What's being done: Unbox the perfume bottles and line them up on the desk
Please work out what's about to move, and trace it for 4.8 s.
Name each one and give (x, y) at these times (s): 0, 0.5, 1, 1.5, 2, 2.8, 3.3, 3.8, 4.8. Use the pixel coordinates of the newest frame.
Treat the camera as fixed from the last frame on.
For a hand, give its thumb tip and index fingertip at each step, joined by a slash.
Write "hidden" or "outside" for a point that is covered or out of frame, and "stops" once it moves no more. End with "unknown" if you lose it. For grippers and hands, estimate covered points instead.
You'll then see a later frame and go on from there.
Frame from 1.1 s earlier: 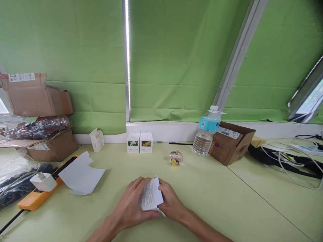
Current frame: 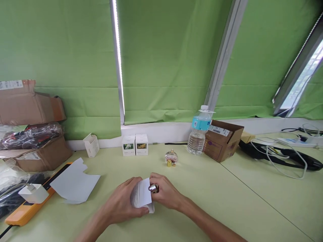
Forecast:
white perfume box with printed text: (139, 196) (135, 192) (133, 190) (122, 207) (118, 208) stops
white paper insert: (145, 192) (143, 187) (142, 187) (164, 204) stops
round clear glass perfume bottle: hidden hidden (156, 181) (163, 179) (153, 200) (156, 202) (154, 200) (152, 197) (149, 193)
silver perfume cap: (153, 188) (156, 181) (160, 179) (186, 176) (179, 183) hidden (167, 183) (172, 180) (177, 178)
left hand: (145, 211)/(145, 185) (142, 205)/(140, 180) (138, 203)/(137, 178) (151, 213)/(147, 179) (158, 217)/(151, 183) (164, 218)/(156, 184) (163, 216)/(156, 186) (160, 211)/(154, 185) (157, 205)/(147, 180)
right hand: (150, 195)/(150, 195) (155, 186)/(151, 187) (157, 176)/(158, 179) (171, 175)/(175, 180) unknown

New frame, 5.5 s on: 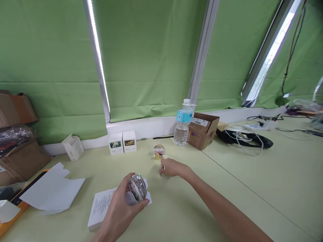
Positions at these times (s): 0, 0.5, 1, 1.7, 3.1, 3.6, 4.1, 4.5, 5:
round clear glass perfume bottle: (138, 188) (138, 188) (137, 187) (158, 158) (162, 154) stops
silver perfume cap: (163, 168) (158, 184) (158, 184) (158, 184) (158, 184) (164, 188) (161, 157) (160, 159) (161, 163)
left hand: (146, 198)/(135, 175) (146, 199)/(135, 176) (146, 198)/(135, 176) (146, 198)/(146, 193) (159, 223)/(161, 228) (158, 223)/(161, 227) (158, 223)/(160, 227) (158, 224)/(161, 229) (157, 224)/(162, 230)
right hand: (161, 172)/(163, 171) (161, 170)/(163, 168) (148, 183)/(146, 176) (162, 160)/(158, 156) (167, 158)/(166, 150) (155, 190)/(161, 189) (164, 160)/(162, 162) (164, 163)/(160, 163) (156, 197)/(156, 189)

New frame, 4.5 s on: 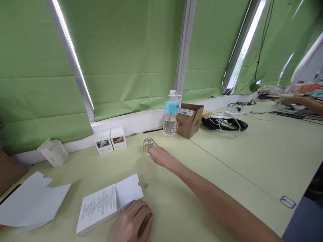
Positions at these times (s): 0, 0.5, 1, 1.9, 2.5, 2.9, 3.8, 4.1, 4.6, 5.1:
white perfume box with printed text: (98, 208) (98, 208) (98, 208) (98, 208) (115, 199) (118, 208) stops
white paper insert: (129, 190) (129, 190) (129, 190) (129, 190) (128, 174) (129, 163) (93, 170) (91, 170) (56, 166) (23, 187)
small clear plastic piece: (146, 186) (147, 186) (155, 159) hidden hidden hidden hidden hidden hidden hidden
left hand: (150, 216)/(153, 219) (149, 216)/(154, 220) (150, 216)/(154, 220) (139, 204)/(143, 204) (112, 212)/(111, 180) (123, 193)/(111, 164) (91, 166)/(92, 165) (94, 170)/(94, 167) (62, 172)/(53, 160) (30, 196)/(23, 188)
right hand: (154, 155)/(150, 156) (147, 190)/(147, 182) (158, 166)/(158, 164) (146, 169)/(153, 173) (141, 158)/(147, 161) (143, 148)/(148, 151) (133, 165)/(132, 167) (130, 163)/(129, 166) (127, 167)/(124, 168) (129, 167)/(127, 170)

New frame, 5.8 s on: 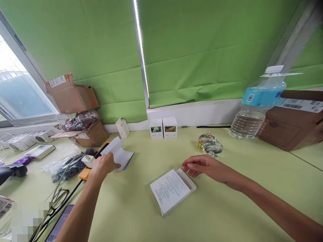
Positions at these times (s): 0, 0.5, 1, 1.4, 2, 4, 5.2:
white perfume box with printed text: (172, 191) (172, 191) (172, 191) (171, 192) (167, 182) (120, 128) (123, 131)
white paper insert: (117, 152) (117, 151) (114, 154) (112, 153) (107, 156) (110, 158) (110, 158)
white perfume box with green picture: (156, 130) (156, 130) (156, 130) (156, 130) (156, 130) (156, 130) (165, 147)
left hand: (119, 166)/(113, 163) (121, 161)/(116, 161) (125, 163)/(122, 160) (134, 158)/(128, 160) (132, 158)/(128, 157) (127, 130)/(115, 130) (162, 148)/(162, 145)
right hand: (188, 164)/(183, 167) (188, 166)/(183, 169) (186, 169)/(183, 172) (179, 190)/(186, 187) (180, 177)/(182, 183) (175, 177)/(171, 177) (178, 171)/(173, 171)

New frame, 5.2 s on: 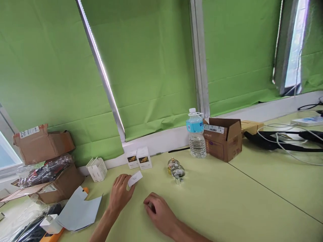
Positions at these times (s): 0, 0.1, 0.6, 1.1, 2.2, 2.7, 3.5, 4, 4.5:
white perfume box with green picture: (134, 182) (134, 188) (138, 204) (140, 209) (146, 213) (143, 209) (141, 210) (140, 209) (141, 214)
left hand: (133, 183)/(133, 179) (136, 189)/(134, 187) (137, 208)/(137, 187) (147, 221)/(140, 194) (154, 227)/(147, 199) (149, 220)/(143, 197) (150, 222)/(144, 196) (149, 220)/(144, 195) (151, 228)/(147, 199)
right hand: (147, 206)/(144, 207) (149, 198)/(146, 195) (146, 200)/(140, 188) (145, 198)/(140, 199) (154, 209)/(151, 212) (152, 197)/(149, 196) (151, 218)/(152, 220) (149, 204)/(143, 206) (149, 218)/(149, 220)

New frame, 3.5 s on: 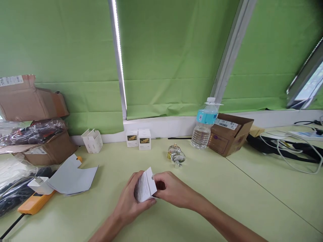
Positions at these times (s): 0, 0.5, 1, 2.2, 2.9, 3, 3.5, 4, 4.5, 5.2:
white perfume box with green picture: (145, 188) (145, 187) (146, 191) (148, 195) (148, 195) (149, 194) (141, 189) (132, 185) (124, 188) (124, 188)
greenish glass perfume bottle with silver cap: hidden hidden hidden hidden hidden hidden (151, 186) (154, 189) (152, 200) (150, 195)
left hand: (153, 199)/(148, 175) (152, 197)/(148, 174) (155, 205)/(152, 178) (158, 216)/(155, 184) (159, 223)/(155, 178) (158, 218)/(154, 182) (146, 205)/(146, 181) (145, 200)/(142, 172) (161, 202)/(161, 198) (157, 197)/(156, 190)
right hand: (156, 196)/(157, 197) (155, 183)/(148, 184) (152, 196)/(153, 198) (154, 201)/(158, 204) (150, 201)/(150, 203) (149, 202)/(150, 202) (158, 183)/(159, 186) (164, 182)/(168, 184) (160, 189)/(168, 194) (153, 187)/(152, 184)

